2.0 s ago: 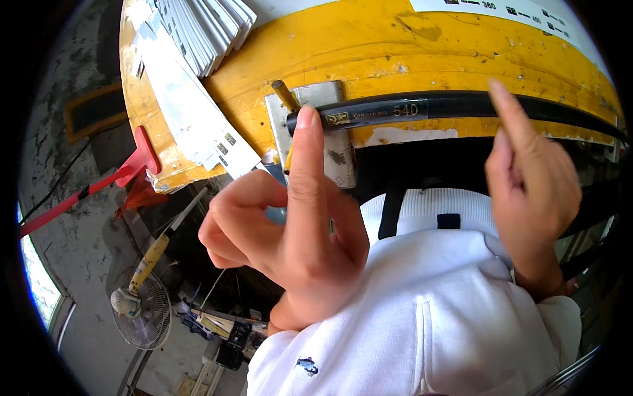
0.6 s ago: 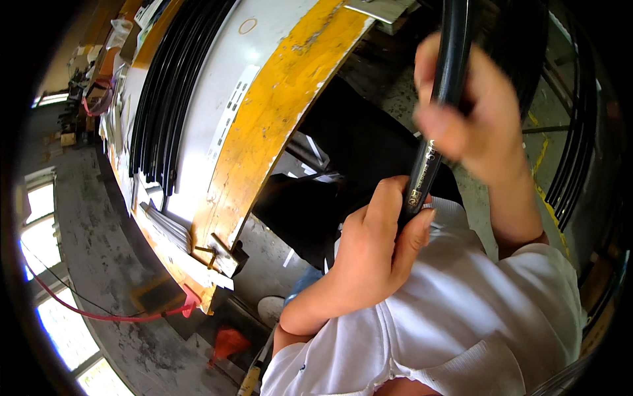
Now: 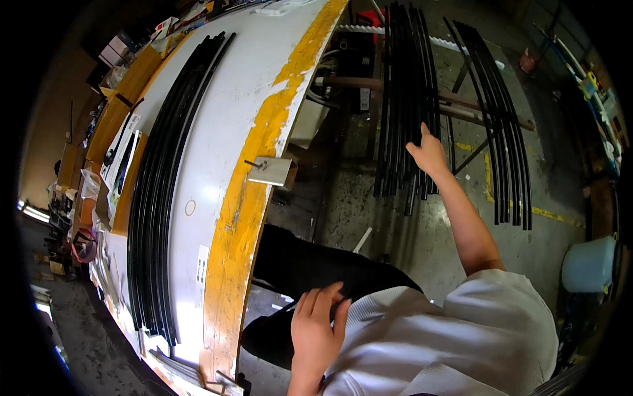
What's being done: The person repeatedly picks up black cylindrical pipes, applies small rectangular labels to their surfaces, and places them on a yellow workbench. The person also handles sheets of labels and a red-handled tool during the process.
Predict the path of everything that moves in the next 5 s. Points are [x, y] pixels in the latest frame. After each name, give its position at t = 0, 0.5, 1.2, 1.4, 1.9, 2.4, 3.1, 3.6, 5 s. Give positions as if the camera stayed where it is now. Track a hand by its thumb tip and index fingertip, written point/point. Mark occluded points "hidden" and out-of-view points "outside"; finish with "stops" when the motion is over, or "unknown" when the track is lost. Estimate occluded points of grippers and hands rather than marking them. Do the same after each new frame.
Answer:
black pipe: hidden hidden [176, 207] [176, 207] [188, 206] [239, 236] [270, 230] [276, 241] [286, 217]
white label sheet: [202, 272] [202, 272] [202, 272] [202, 272] [202, 272] [202, 272] [202, 272] [202, 272] [195, 386]
left hand: [344, 304]/[340, 287] [337, 357]/[339, 294] outside [245, 352]/[227, 342] [215, 314]/[192, 310] [213, 332]/[195, 328] [233, 330]/[217, 327] [231, 337]/[215, 334] [215, 385]/outside
right hand: [406, 144]/[425, 121] [425, 124]/[435, 120] [190, 196]/[174, 198] [181, 199]/[167, 206] [182, 188]/[168, 196] [230, 181]/[210, 194] [251, 221]/[236, 229] [214, 254]/[194, 252] [182, 344]/[172, 344]

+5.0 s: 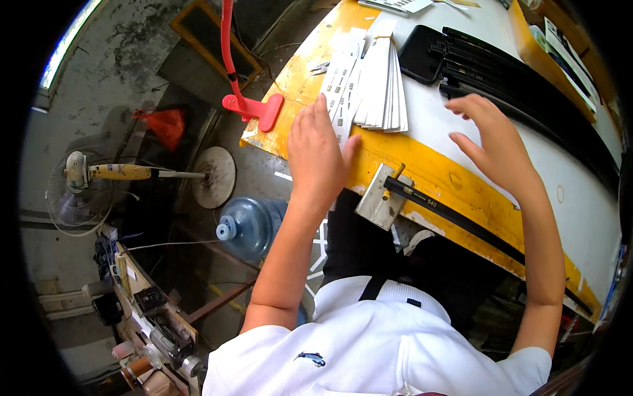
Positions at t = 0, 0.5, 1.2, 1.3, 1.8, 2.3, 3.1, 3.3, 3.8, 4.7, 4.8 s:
rubber-banded bundle of label sheets: [381, 84] [378, 90] [387, 75] [386, 74] [383, 82] [402, 71] [551, 173] [554, 188] [515, 188] [505, 180] [506, 181]
white label sheet: [338, 89] [332, 83] [320, 119] [320, 119] [325, 101] [334, 90] [343, 87] stops
left hand: [352, 135]/[319, 94] [340, 120]/[334, 98] [394, 124]/[378, 112] [395, 124]/[380, 112] [348, 124]/[309, 107] [337, 110]/[318, 103] [546, 194]/[524, 183] [536, 225]/[524, 205] [521, 204]/[491, 185] [493, 180]/[500, 160] [492, 179]/[499, 160]
right hand: [458, 134]/[456, 110] [398, 60]/[382, 53] [376, 38]/[383, 14] [372, 37]/[383, 17] [358, 59]/[386, 37] [374, 36]/[392, 39] [573, 161]/[563, 135] [573, 187]/[581, 159] [546, 206]/[557, 186] [518, 200]/[526, 183] [517, 199]/[525, 183]

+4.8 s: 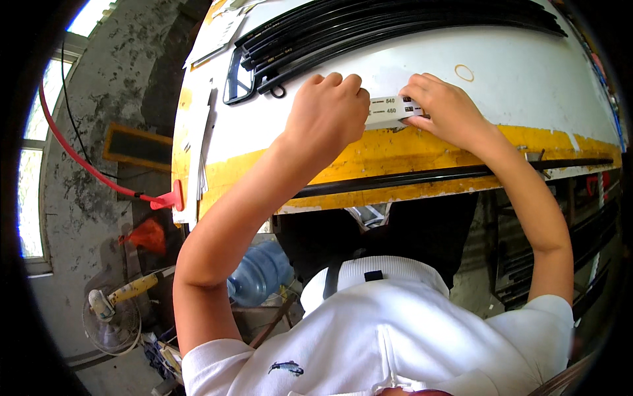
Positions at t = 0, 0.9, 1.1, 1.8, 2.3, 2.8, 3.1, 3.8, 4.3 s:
rubber-banded bundle of label sheets: [378, 112] [377, 114] [380, 108] [383, 85] [410, 68] [409, 73] stops
white label sheet: hidden hidden hidden [374, 83] [367, 104] [361, 118] [358, 118] [357, 117] [352, 118]
left hand: [356, 123]/[351, 102] [351, 120]/[345, 99] [367, 109]/[356, 89] [347, 98]/[329, 77] [344, 123]/[325, 98] [346, 165]/[339, 129] [351, 174]/[343, 133] [351, 178]/[344, 131] [356, 171]/[343, 132]
right hand: [411, 117]/[406, 96] [411, 120]/[412, 100] [402, 121]/[404, 95] [418, 98]/[424, 74] [438, 74]/[440, 52] [398, 120]/[394, 107] [387, 119]/[381, 107] [381, 108]/[382, 101] [373, 104]/[380, 103]

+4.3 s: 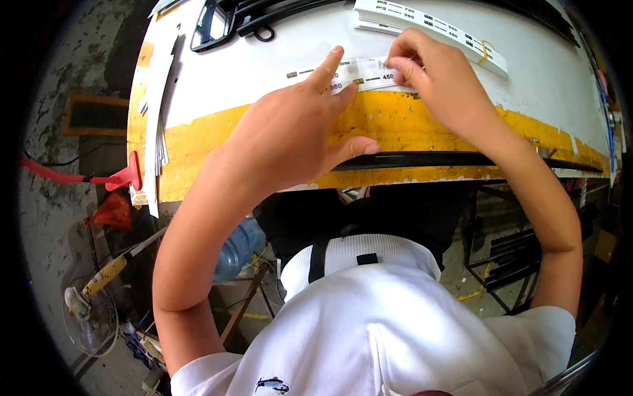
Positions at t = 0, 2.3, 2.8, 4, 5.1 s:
small clear 540 label: [374, 63] [243, 186] [250, 173] stops
left hand: [365, 142]/[348, 90] [227, 194]/[221, 201] [233, 181]/[225, 190] [237, 184]/[224, 197] [238, 184]/[226, 196]
right hand: [392, 60]/[398, 60] [299, 184]/[284, 169] [294, 174]/[275, 153] [300, 181]/[276, 150] [301, 181]/[280, 150]

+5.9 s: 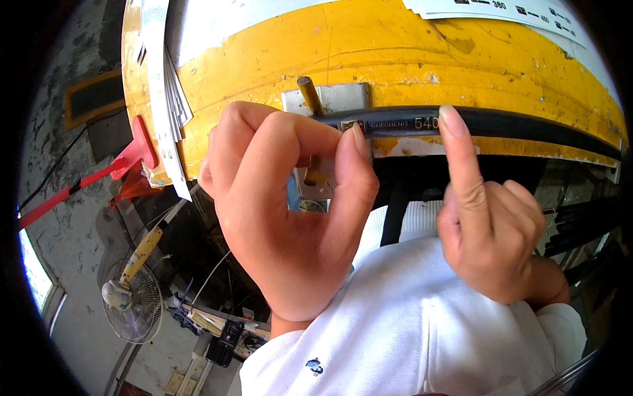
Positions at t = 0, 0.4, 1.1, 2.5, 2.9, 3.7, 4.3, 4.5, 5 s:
black pipe: [500, 123] [500, 123] [495, 119] hidden [600, 260] hidden hidden hidden hidden
small clear 540 label: [396, 125] [398, 121] [400, 117] [524, 353] hidden hidden hidden hidden hidden
left hand: [337, 134]/[321, 163] [333, 132]/[320, 158] [295, 124]/[290, 129] outside/[323, 318] [537, 266]/[551, 262] [539, 225]/[545, 219] [545, 205]/[557, 202] [523, 197]/[535, 196] [543, 187]/[563, 184]
right hand: [471, 185]/[445, 117] [461, 179]/[427, 114] [457, 179]/[415, 117] [604, 238]/[622, 230] [604, 259]/[606, 262] [573, 242]/[582, 231] unknown

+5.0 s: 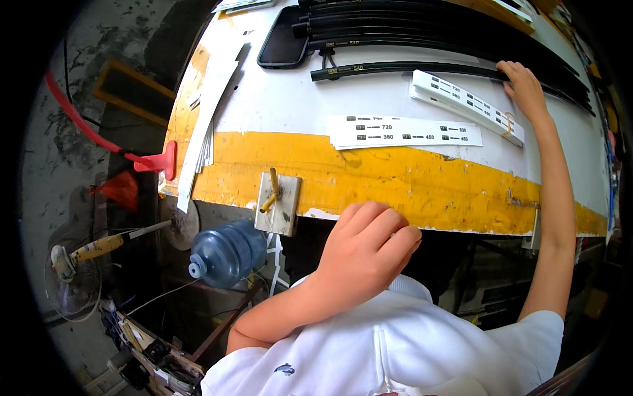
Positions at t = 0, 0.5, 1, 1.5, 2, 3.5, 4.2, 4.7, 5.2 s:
black pipe: [475, 70] [513, 79] [461, 191] [445, 204] [437, 210] [443, 218] stops
white label sheet: [408, 133] [408, 133] [408, 133] [408, 133] [408, 133] [451, 159] [222, 137] stops
white label sheet: [391, 118] [391, 118] [391, 118] [391, 118] [391, 118] [391, 118] [409, 134] stops
left hand: [406, 242]/[413, 234] [451, 175]/[454, 151] [398, 204]/[405, 186] [386, 211]/[399, 192] [392, 223]/[398, 194] [426, 169]/[416, 141] [198, 125]/[189, 118] [403, 220]/[382, 150] [400, 216]/[378, 154]
right hand: [509, 81]/[501, 67] [572, 127]/[560, 100] [539, 211]/[536, 195] [519, 222]/[516, 206] [497, 191]/[491, 176] [484, 170]/[487, 149] [457, 152]/[450, 135] [436, 150]/[443, 133] [433, 146]/[438, 135]

